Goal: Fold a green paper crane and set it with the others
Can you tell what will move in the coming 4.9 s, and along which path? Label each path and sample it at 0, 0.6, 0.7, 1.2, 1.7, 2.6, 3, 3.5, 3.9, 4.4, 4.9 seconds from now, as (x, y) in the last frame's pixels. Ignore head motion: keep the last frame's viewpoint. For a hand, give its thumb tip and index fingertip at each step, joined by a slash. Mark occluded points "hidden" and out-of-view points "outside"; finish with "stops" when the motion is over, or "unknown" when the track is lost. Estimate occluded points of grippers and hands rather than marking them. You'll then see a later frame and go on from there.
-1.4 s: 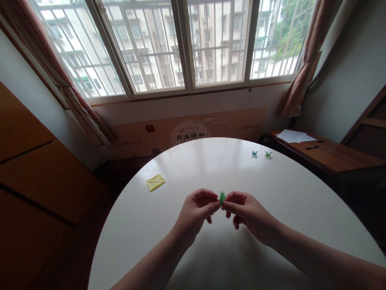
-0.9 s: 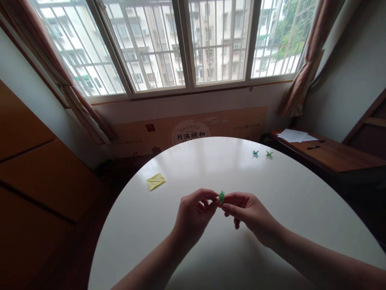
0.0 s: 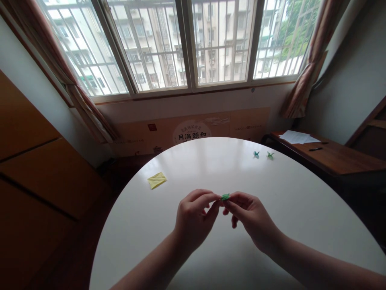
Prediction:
left hand: (218, 202)/(222, 201) (218, 206)/(221, 209) (219, 205)/(220, 208) (220, 201)/(217, 198) (220, 200)/(227, 196) (221, 205)/(222, 208) (221, 205)/(223, 209) (226, 203)/(226, 205) (225, 203)/(222, 209) (225, 200)/(224, 207) (227, 201)/(226, 204)
right hand: (221, 205)/(221, 205) (222, 210)/(223, 208) (221, 209)/(223, 206) (222, 202)/(232, 204) (223, 200)/(233, 203) (222, 208)/(227, 204) (223, 209)/(228, 203) (222, 209)/(230, 201) (223, 210)/(230, 202) (222, 205)/(222, 208) (224, 204)/(222, 207)

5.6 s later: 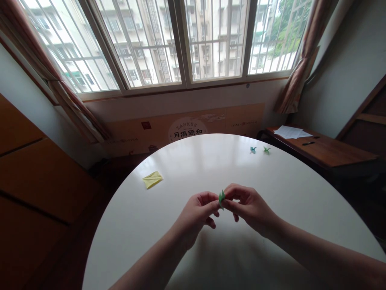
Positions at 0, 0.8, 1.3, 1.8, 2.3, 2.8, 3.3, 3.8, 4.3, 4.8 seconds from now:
left hand: (228, 203)/(224, 205) (220, 201)/(224, 199) (218, 202)/(224, 204) (220, 204)/(225, 209) (220, 203)/(225, 205) (217, 201)/(223, 206) (218, 200)/(221, 204) (219, 200)/(220, 204) (220, 202)/(221, 208) (221, 197)/(219, 197)

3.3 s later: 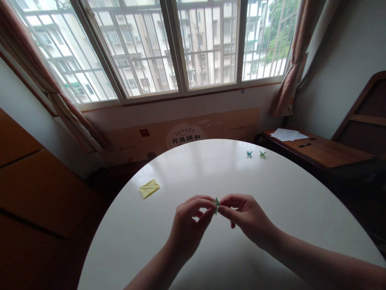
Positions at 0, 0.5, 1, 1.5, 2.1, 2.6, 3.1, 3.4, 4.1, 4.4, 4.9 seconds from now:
green paper crane: (217, 205) (217, 205) (218, 209) (219, 208) (217, 208) (221, 209) (218, 206) (218, 207) (219, 212) stops
left hand: (214, 209)/(217, 213) (214, 208)/(216, 213) (215, 210)/(217, 217) (217, 205)/(215, 206) (218, 208)/(218, 213) (222, 210)/(222, 214) (220, 208)/(220, 210) (217, 208)/(218, 212) (219, 214)/(218, 218) (208, 204)/(207, 207) (222, 214)/(221, 215)
right hand: (215, 211)/(214, 210) (216, 211)/(214, 210) (216, 211)/(217, 213) (217, 212)/(217, 212) (216, 212)/(218, 215) (219, 212)/(221, 216) (218, 208)/(219, 212) (217, 214)/(216, 214) (216, 222)/(218, 222) (220, 220)/(221, 222) (221, 215)/(221, 221)

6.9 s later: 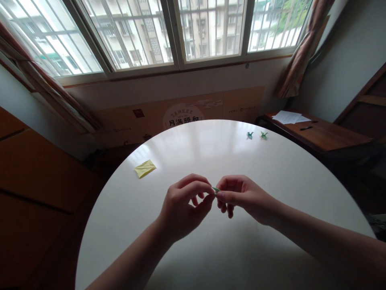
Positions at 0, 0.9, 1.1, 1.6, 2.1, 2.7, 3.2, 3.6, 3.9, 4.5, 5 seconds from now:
green paper crane: (216, 191) (219, 190) (222, 190) (217, 182) (218, 191) (219, 200) (217, 198) (218, 201) (217, 202) (217, 195) (219, 194)
left hand: (210, 197)/(213, 199) (212, 199)/(218, 198) (214, 200)/(221, 200) (212, 183)/(214, 188) (213, 188)/(213, 192) (215, 192)/(215, 196) (214, 195)/(214, 196) (217, 196)/(214, 200) (215, 196)/(214, 198) (208, 200)/(213, 204) (210, 203)/(215, 204)
right hand: (216, 199)/(215, 199) (217, 197)/(217, 198) (218, 196)/(221, 198) (217, 187)/(215, 184) (218, 186)/(215, 191) (216, 193)/(210, 204) (216, 196)/(221, 206) (217, 199)/(223, 209) (215, 200)/(221, 208) (214, 201)/(214, 203) (216, 202)/(216, 201)

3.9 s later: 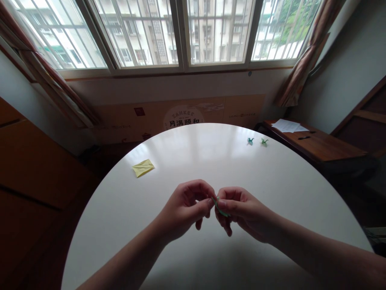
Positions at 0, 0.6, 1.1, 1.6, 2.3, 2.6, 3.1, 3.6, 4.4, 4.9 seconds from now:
green paper crane: (219, 207) (219, 200) (222, 199) (224, 193) (218, 198) (218, 200) (215, 193) stops
left hand: (217, 200)/(215, 202) (209, 204)/(215, 209) (212, 207)/(218, 209) (213, 197)/(216, 196) (212, 192)/(213, 197) (210, 193)/(214, 197) (207, 189)/(210, 192) (210, 191)/(211, 189) (215, 190)/(210, 199) (218, 192)/(211, 204)
right hand: (217, 204)/(222, 213) (216, 206)/(216, 208) (218, 207)/(217, 205) (220, 196)/(221, 198) (218, 191)/(215, 193) (216, 198)/(215, 197) (221, 192)/(222, 193) (225, 192)/(225, 195) (220, 190)/(216, 200) (218, 193)/(219, 204)

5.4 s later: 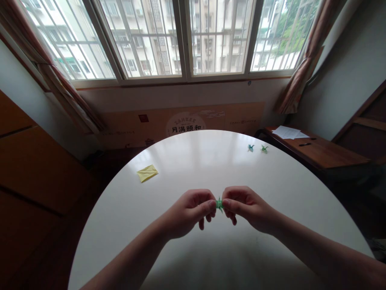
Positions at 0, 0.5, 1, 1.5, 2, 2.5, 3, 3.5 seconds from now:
green paper crane: (219, 205) (220, 203) (213, 187) (214, 192) (224, 173) (264, 151) (262, 150) (260, 152)
left hand: (221, 204)/(216, 214) (220, 202)/(217, 212) (212, 189)/(210, 200) (216, 195)/(215, 205) (201, 182)/(204, 193) (202, 181)/(203, 193) stops
right hand: (223, 205)/(225, 214) (224, 202)/(227, 212) (224, 183)/(222, 189) (218, 194)/(217, 196) (229, 172)/(228, 175) (267, 148)/(268, 150) (265, 148)/(265, 149) (265, 148)/(265, 149)

